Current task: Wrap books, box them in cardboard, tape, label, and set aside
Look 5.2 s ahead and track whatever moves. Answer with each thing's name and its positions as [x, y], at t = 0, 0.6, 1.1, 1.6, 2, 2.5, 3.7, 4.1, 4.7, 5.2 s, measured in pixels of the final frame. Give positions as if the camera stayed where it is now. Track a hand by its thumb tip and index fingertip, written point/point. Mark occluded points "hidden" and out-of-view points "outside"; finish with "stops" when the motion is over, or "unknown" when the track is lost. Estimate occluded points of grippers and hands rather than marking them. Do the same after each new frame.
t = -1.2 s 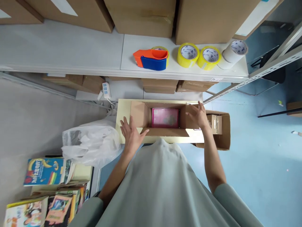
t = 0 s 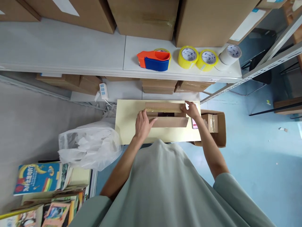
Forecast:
orange and blue tape dispenser: [154, 60] [154, 60] [154, 60] [154, 60] [154, 60] [152, 72] [144, 121] [145, 115] [140, 113] [141, 113]
left hand: [155, 119]/[148, 110] [149, 116]/[147, 112] [147, 115]/[146, 112] [147, 114]/[146, 113] [137, 93]/[139, 88] [111, 88]/[116, 83] [126, 116]/[134, 119] [135, 115]/[140, 117] [147, 113]/[148, 116] [149, 120]/[149, 113]
right hand: [181, 108]/[184, 100] [182, 118]/[183, 113] [183, 116]/[184, 114] [183, 112]/[183, 112] [155, 69]/[161, 59] [146, 80]/[156, 71] [139, 124]/[151, 122] [137, 117]/[155, 119] [133, 112]/[147, 113] [133, 113]/[148, 114]

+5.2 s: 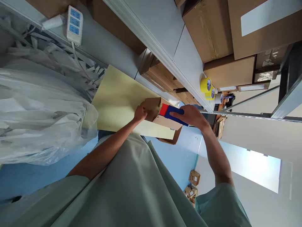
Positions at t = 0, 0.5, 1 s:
left hand: [146, 112]/[147, 105] [152, 116]/[153, 109] [155, 117]/[160, 108]

